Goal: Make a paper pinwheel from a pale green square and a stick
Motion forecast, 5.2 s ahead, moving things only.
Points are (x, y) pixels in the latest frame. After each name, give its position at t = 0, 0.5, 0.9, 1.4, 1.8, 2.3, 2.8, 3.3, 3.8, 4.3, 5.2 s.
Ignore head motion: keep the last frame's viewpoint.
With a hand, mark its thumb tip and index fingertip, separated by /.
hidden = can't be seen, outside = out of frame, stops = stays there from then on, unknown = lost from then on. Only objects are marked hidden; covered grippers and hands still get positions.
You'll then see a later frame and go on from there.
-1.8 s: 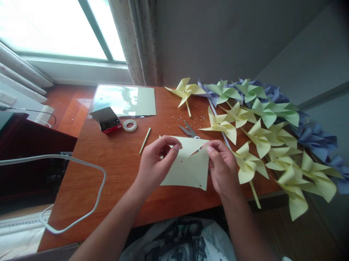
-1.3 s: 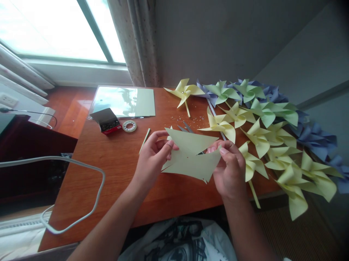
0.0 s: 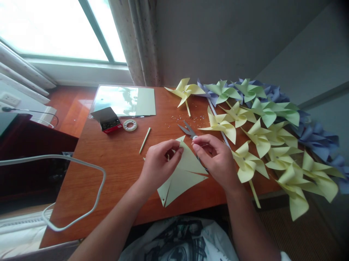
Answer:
right hand: (194, 145)/(193, 143) (188, 148)/(185, 150) (191, 150)/(185, 152) (190, 149)/(186, 152) (190, 152)/(183, 153) (191, 150)/(186, 149) (187, 150)/(186, 150) (187, 150)/(186, 151) (188, 150)/(187, 153) (189, 150)/(186, 152) (190, 151)/(189, 153)

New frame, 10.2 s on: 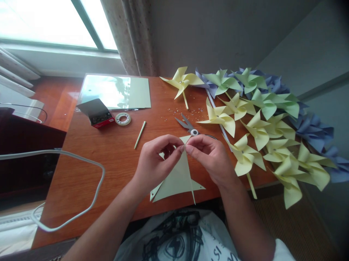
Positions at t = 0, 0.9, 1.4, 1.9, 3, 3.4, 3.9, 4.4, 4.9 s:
pale green paper square: (178, 174) (179, 173) (179, 173) (178, 171) (178, 166) (178, 166) (178, 167) (177, 167) (173, 169)
black and white scissors: (194, 132) (194, 132) (194, 132) (195, 134) (195, 147) (196, 147) (195, 147) (198, 138) (202, 134)
left hand: (185, 148)/(184, 150) (186, 147)/(184, 151) (186, 148)/(184, 151) (183, 145)/(181, 149) (178, 145)/(182, 143) (178, 145)/(182, 144) (177, 145)/(180, 145) (181, 143)/(180, 145) (183, 145)/(180, 146)
right hand: (184, 148)/(187, 147) (186, 147)/(187, 148) (187, 146)/(188, 148) (203, 149)/(204, 137) (199, 164)/(200, 139) (200, 164)/(201, 139) (203, 160)/(201, 139) (196, 157)/(198, 140) (198, 149)/(200, 138)

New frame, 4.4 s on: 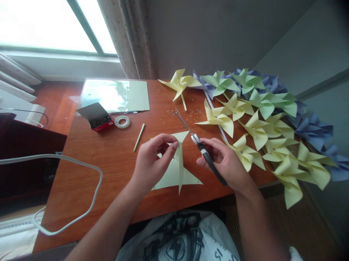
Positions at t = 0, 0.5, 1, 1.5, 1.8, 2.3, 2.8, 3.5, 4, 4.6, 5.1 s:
pale green paper square: (176, 169) (172, 170) (172, 169) (172, 166) (173, 166) (172, 166) (172, 166) (172, 172) (172, 169) (173, 170) (182, 149)
left hand: (179, 144)/(178, 147) (181, 146)/(178, 148) (182, 146)/(175, 150) (180, 145)/(174, 148) (180, 145)/(175, 148) (180, 146)/(175, 148) (183, 147)/(177, 147) (181, 147)/(178, 148) (184, 149)/(180, 149) (184, 148)/(179, 150) (149, 128)/(154, 134)
right hand: (195, 159)/(196, 141) (196, 151)/(198, 140) (194, 149)/(201, 138) (194, 149)/(201, 138) (195, 148)/(202, 138) (199, 151)/(201, 135) (186, 148)/(181, 147) (186, 152)/(183, 151) (185, 150)/(184, 153) (187, 148)/(188, 150) (208, 138)/(209, 140)

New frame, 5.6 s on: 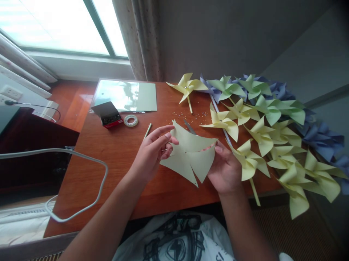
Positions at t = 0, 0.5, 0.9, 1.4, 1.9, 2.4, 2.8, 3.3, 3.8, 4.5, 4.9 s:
pale green paper square: (187, 153) (180, 155) (180, 156) (179, 165) (176, 171) stops
left hand: (174, 134)/(175, 129) (172, 133)/(167, 134) (176, 135)/(172, 138) (183, 144)/(180, 147) (187, 148)/(185, 149) (187, 147)/(185, 150) (186, 148)/(185, 152) (188, 146)/(185, 149) (188, 146)/(185, 150) (190, 147)/(186, 151) (190, 147)/(187, 150)
right hand: (214, 147)/(212, 148) (209, 149)/(208, 150) (216, 148)/(215, 148) (197, 142)/(197, 142) (188, 143)/(186, 144) (190, 147)/(187, 147) (189, 146)/(187, 140) (189, 148)/(185, 149) (193, 143)/(190, 142) (188, 147)/(189, 148) (188, 146)/(188, 148)

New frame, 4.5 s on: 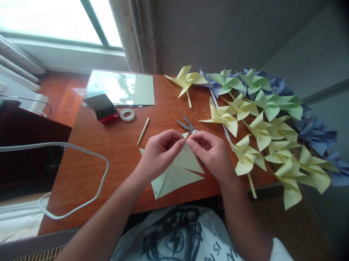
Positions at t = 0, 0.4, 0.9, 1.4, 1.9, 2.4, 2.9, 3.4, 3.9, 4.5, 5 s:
left hand: (190, 142)/(186, 146) (190, 142)/(186, 145) (190, 142)/(186, 145) (187, 143)/(185, 146) (187, 143)/(185, 146) (185, 144)/(185, 146) (186, 144)/(185, 147) (188, 144)/(186, 147) (182, 144)/(184, 146) (185, 144)/(184, 147) (183, 143)/(184, 144)

